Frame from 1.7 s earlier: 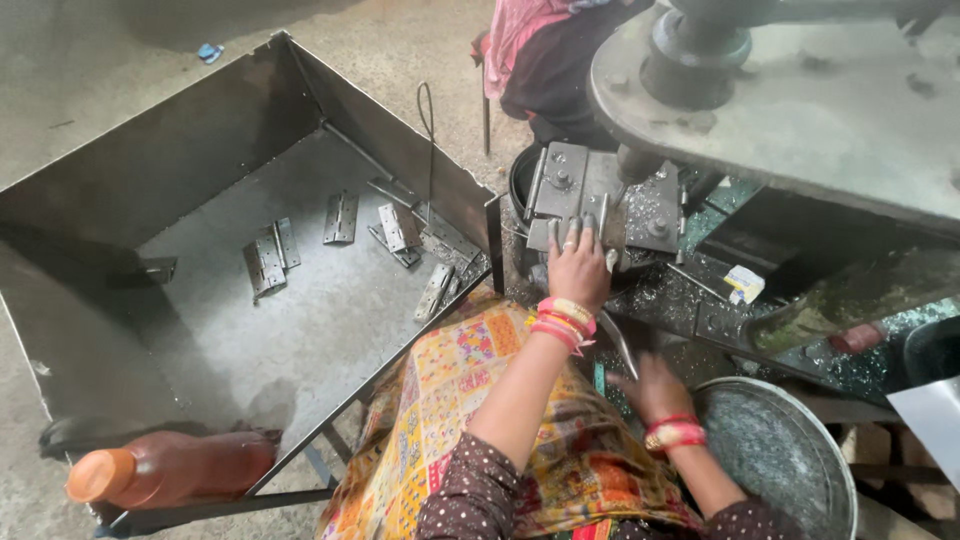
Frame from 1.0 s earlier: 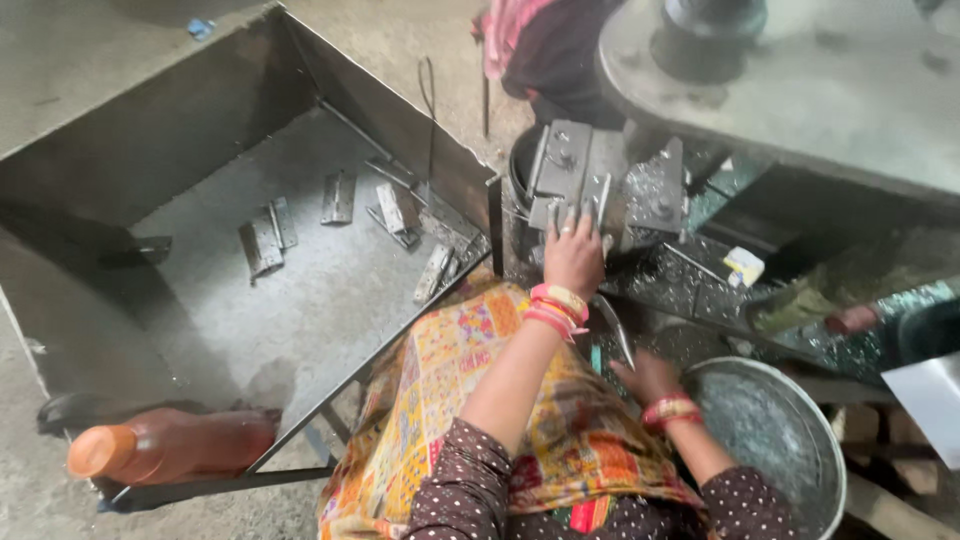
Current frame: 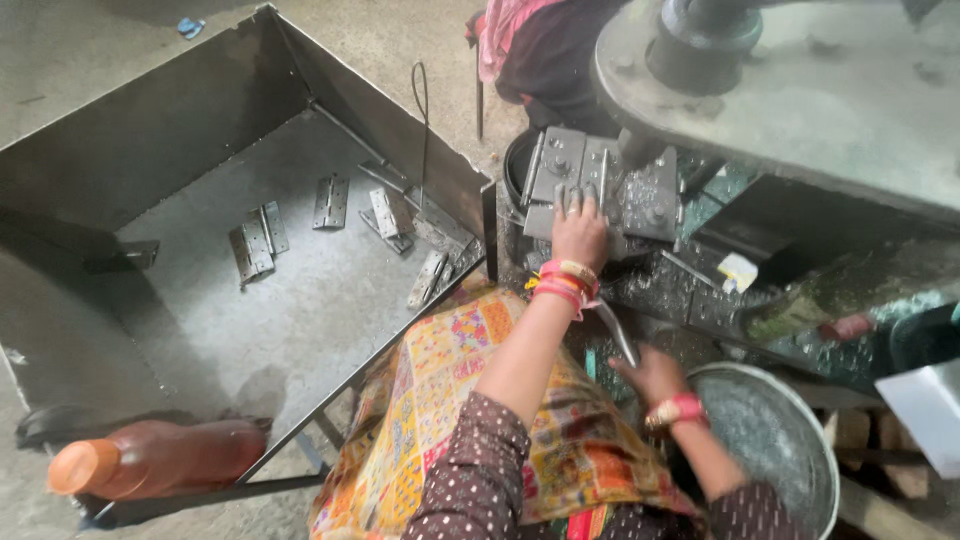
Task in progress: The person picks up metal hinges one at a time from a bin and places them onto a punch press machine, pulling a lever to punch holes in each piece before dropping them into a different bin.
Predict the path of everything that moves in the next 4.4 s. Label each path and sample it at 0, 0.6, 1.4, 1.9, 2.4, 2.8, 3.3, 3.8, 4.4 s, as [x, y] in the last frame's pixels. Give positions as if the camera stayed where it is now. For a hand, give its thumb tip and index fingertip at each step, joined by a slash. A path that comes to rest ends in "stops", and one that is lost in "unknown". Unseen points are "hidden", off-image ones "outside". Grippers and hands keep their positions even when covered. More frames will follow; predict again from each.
metal press lever: [619, 336] [613, 332] [627, 325] [632, 320] [625, 330] [622, 326] [624, 325] [618, 336] [621, 344]
steel hinge: [603, 179] [600, 166] [606, 154] [606, 154] [606, 154] [606, 154] [606, 154] [606, 154] hidden
steel hinge: [429, 279] [429, 279] [429, 279] [433, 259] [469, 201] [576, 215] [600, 205] [598, 195] [605, 184]
left hand: [598, 221]/[595, 205] [593, 225]/[591, 212] [468, 245]/[460, 229] [428, 264]/[426, 252] [469, 236]/[463, 221] [590, 252]/[567, 220] [600, 252]/[593, 227] [597, 243]/[592, 223] [604, 223]/[593, 205]
right hand: [610, 356]/[632, 355] [607, 365]/[631, 361] [620, 358]/[649, 363] [624, 350]/[652, 355] [617, 359]/[645, 360] [614, 357]/[641, 357] [615, 353]/[646, 354] [613, 362]/[635, 366] [614, 366]/[636, 370]

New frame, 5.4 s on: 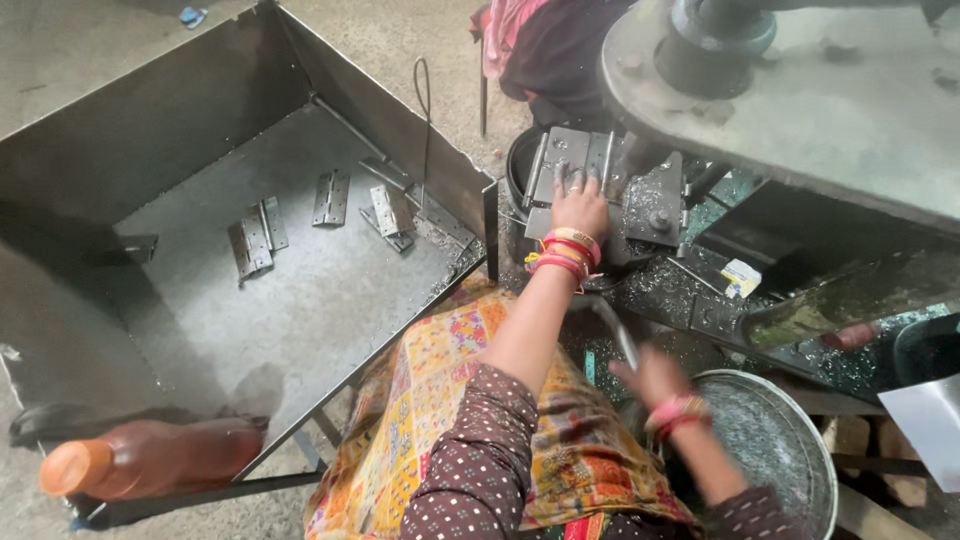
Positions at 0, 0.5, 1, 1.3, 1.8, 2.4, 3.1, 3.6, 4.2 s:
steel hinge: [606, 165] [598, 206] [596, 229] [573, 215] [589, 217] [604, 216] [608, 187] [606, 167] [602, 185]
left hand: [597, 206]/[596, 196] [592, 264]/[593, 244] [607, 248]/[607, 241] [602, 246]/[592, 221] [589, 258]/[579, 230] [594, 258]/[591, 237] [604, 232]/[600, 220] [599, 218]/[598, 207] [534, 255]/[531, 235]
right hand: [610, 365]/[637, 370] [612, 355]/[642, 356] [607, 359]/[637, 363] [607, 358]/[635, 363] [609, 362]/[638, 363] [611, 369]/[639, 366] [617, 358]/[645, 354] [619, 352]/[649, 356] [633, 346]/[658, 342]

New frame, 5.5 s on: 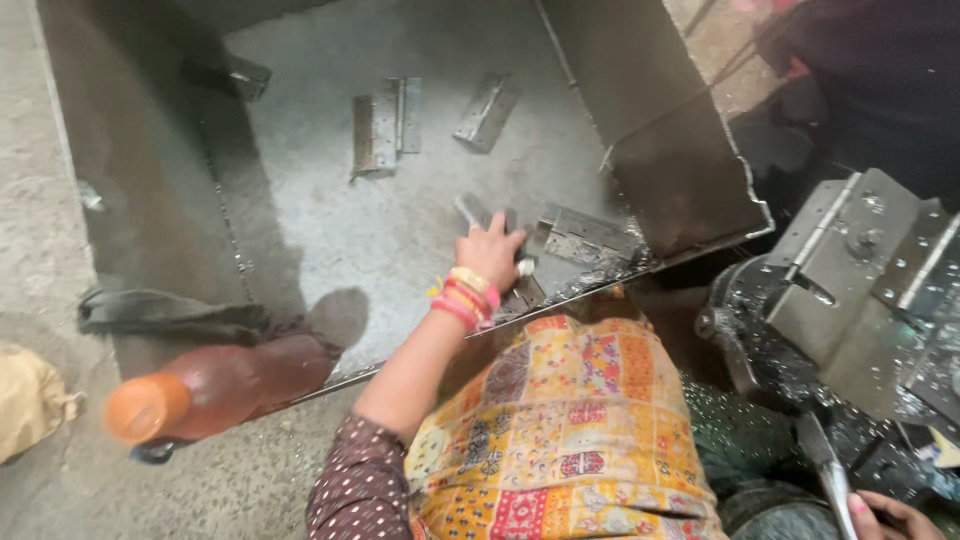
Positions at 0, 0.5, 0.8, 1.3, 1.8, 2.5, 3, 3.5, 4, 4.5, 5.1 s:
metal press lever: [826, 465] [834, 468] [839, 470] [848, 473] [870, 473] [832, 490] [821, 468] [782, 449] [765, 445] [765, 445] [773, 455]
steel hinge: [486, 114] [511, 92] [474, 116] [446, 269] [440, 294] [934, 468] [922, 376] [929, 377] [940, 334] [959, 312] [954, 294]
shiny steel hinge: [480, 222] [506, 252] stops
left hand: [520, 263]/[520, 235] [514, 133]/[537, 76] [475, 160]/[496, 107] [444, 213]/[436, 198] [420, 294]/[411, 262] [878, 488]/[913, 481] [845, 403]/[854, 377] [847, 404]/[866, 367] [859, 373]/[859, 348] [875, 352]/[885, 325] [868, 333]/[864, 316]

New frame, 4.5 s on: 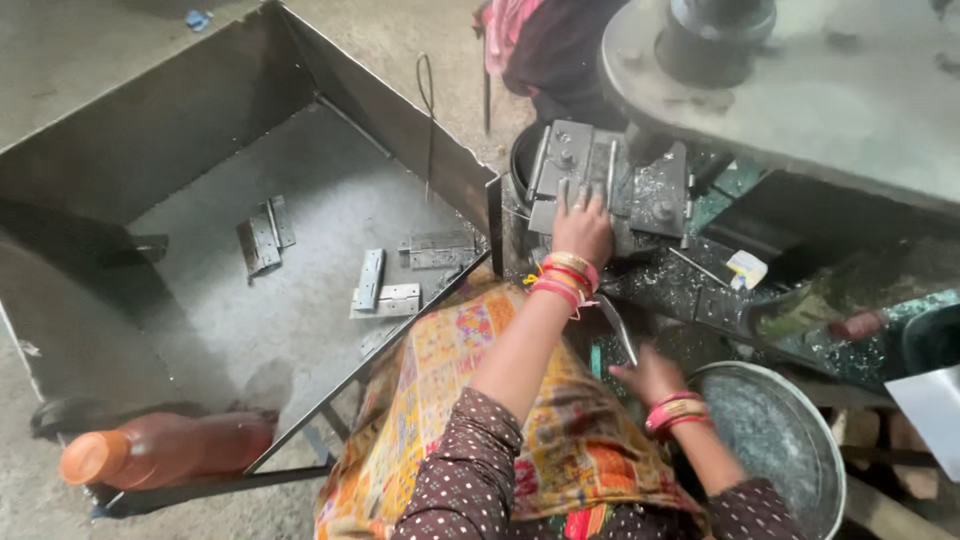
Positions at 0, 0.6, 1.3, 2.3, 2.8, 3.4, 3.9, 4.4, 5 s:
steel hinge: [610, 175] [612, 169] [617, 221] [608, 214] [611, 210] [612, 192] [610, 172] [615, 161] [608, 167]
left hand: [601, 223]/[601, 206] [597, 215]/[598, 208] [618, 241]/[622, 228] [603, 256]/[599, 224] [600, 255]/[599, 226] [605, 230]/[600, 205] [610, 217]/[603, 204] [609, 205]/[606, 194] [384, 270]/[379, 263]
right hand: [611, 372]/[638, 369] [614, 355]/[643, 359] [644, 318]/[662, 315] [619, 354]/[652, 333] [614, 368]/[640, 363] [615, 372]/[640, 371] [617, 363]/[643, 360] [615, 362]/[645, 359] [621, 364]/[643, 342]

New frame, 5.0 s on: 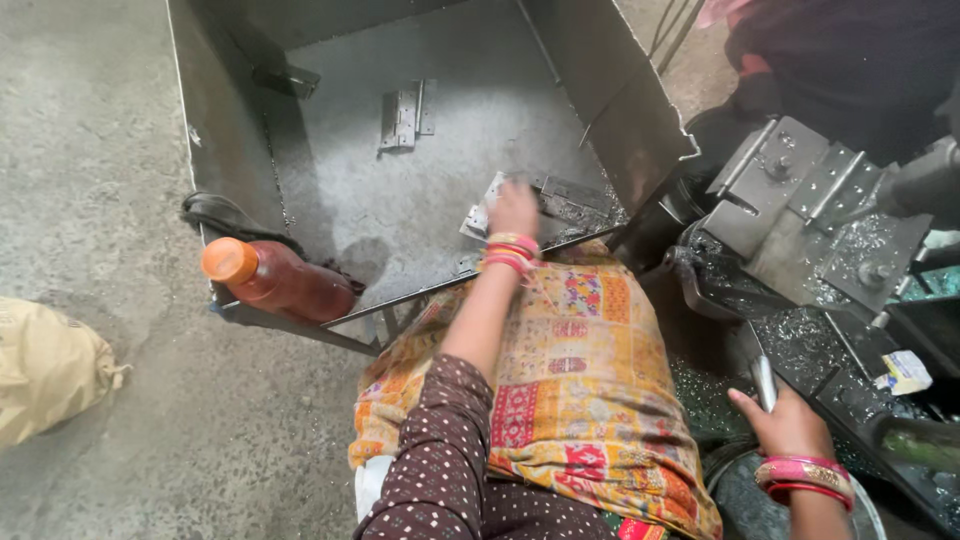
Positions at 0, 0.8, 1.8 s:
shiny steel hinge: [497, 195] [528, 196] [814, 264]
left hand: [525, 195]/[523, 185] [516, 199]/[514, 193] [753, 306]/[775, 275]
right hand: [731, 392]/[760, 382] [733, 388]/[762, 401] [723, 388]/[749, 399]

